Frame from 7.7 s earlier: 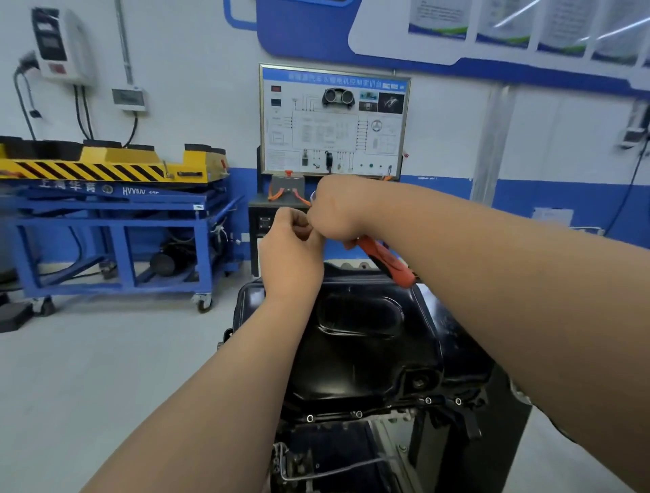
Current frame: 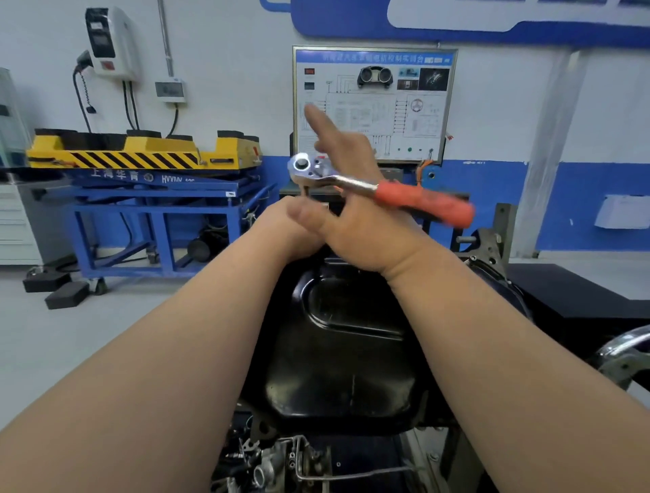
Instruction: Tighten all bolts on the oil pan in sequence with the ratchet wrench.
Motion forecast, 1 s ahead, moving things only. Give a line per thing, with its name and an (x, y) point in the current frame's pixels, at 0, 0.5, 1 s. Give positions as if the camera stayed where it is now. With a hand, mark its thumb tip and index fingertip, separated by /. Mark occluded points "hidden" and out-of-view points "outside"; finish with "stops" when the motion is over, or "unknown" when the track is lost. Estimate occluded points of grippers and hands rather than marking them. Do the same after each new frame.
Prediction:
ratchet wrench with red handle: (374, 190) (358, 208) (346, 222)

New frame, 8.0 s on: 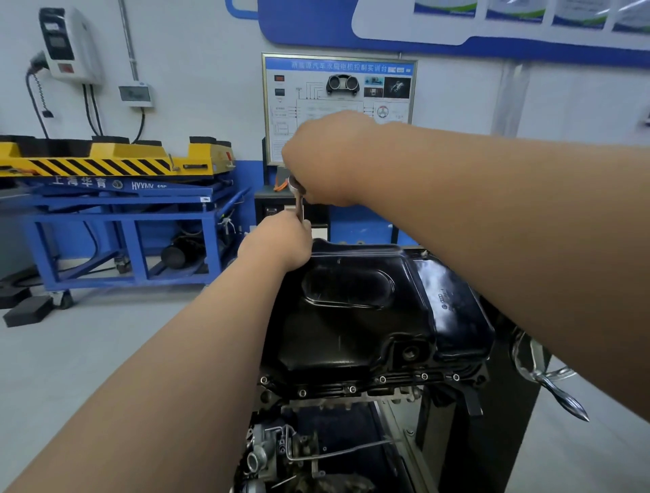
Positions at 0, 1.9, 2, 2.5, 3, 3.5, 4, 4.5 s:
ratchet wrench with red handle: (298, 191) (296, 188) (296, 187) (290, 192) (292, 190) (316, 240) (288, 199) (292, 198)
left hand: (302, 219)/(295, 238) (302, 216)/(296, 236) (303, 217)/(297, 236) (301, 214)/(293, 230) (297, 220)/(290, 237) (312, 235)/(307, 246) (300, 235)/(293, 240) (315, 229)/(299, 236)
right hand: (313, 175)/(323, 171) (321, 158)/(315, 162) (305, 165)/(312, 158) (313, 156)/(303, 164) (305, 163)/(306, 164) (280, 188)/(304, 172) unknown

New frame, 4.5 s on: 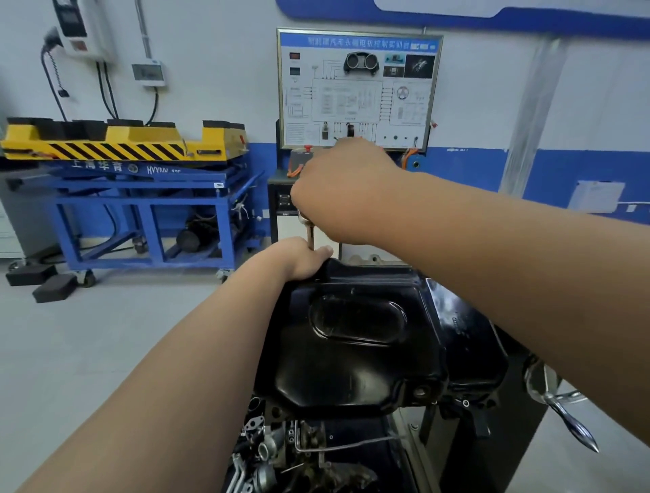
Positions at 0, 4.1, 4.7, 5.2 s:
left hand: (329, 246)/(312, 249) (323, 251)/(317, 259) (324, 249)/(315, 255) (320, 252)/(321, 264)
right hand: (328, 191)/(332, 201) (307, 209)/(321, 213) (317, 199)/(312, 203) (306, 207)/(314, 209)

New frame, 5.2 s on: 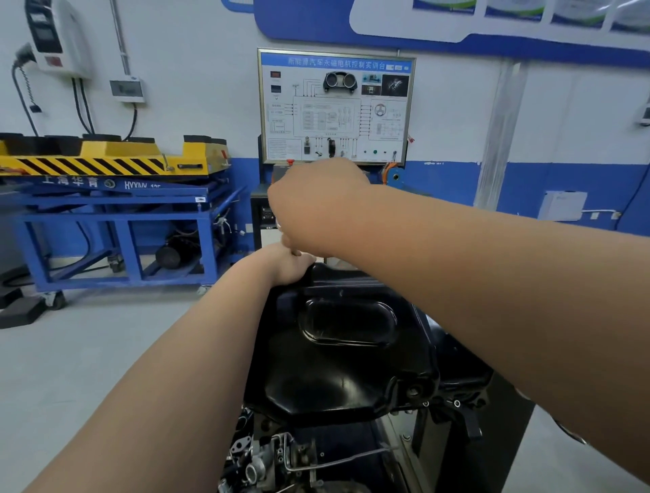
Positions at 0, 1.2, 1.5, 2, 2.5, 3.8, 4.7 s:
ratchet wrench with red handle: (284, 230) (297, 231) (301, 275) (308, 268) (295, 248) (321, 268) (300, 238)
left hand: (307, 257)/(308, 269) (316, 252)/(300, 256) (293, 279)/(297, 289) (307, 267)/(304, 275) (304, 257)/(299, 269) (308, 264)/(305, 266) (314, 252)/(298, 252)
right hand: (293, 207)/(301, 208) (309, 197)/(302, 202) (263, 221)/(300, 213) (268, 218)/(305, 214) (288, 207)/(307, 209) (281, 216)/(305, 216) (304, 200)/(315, 205)

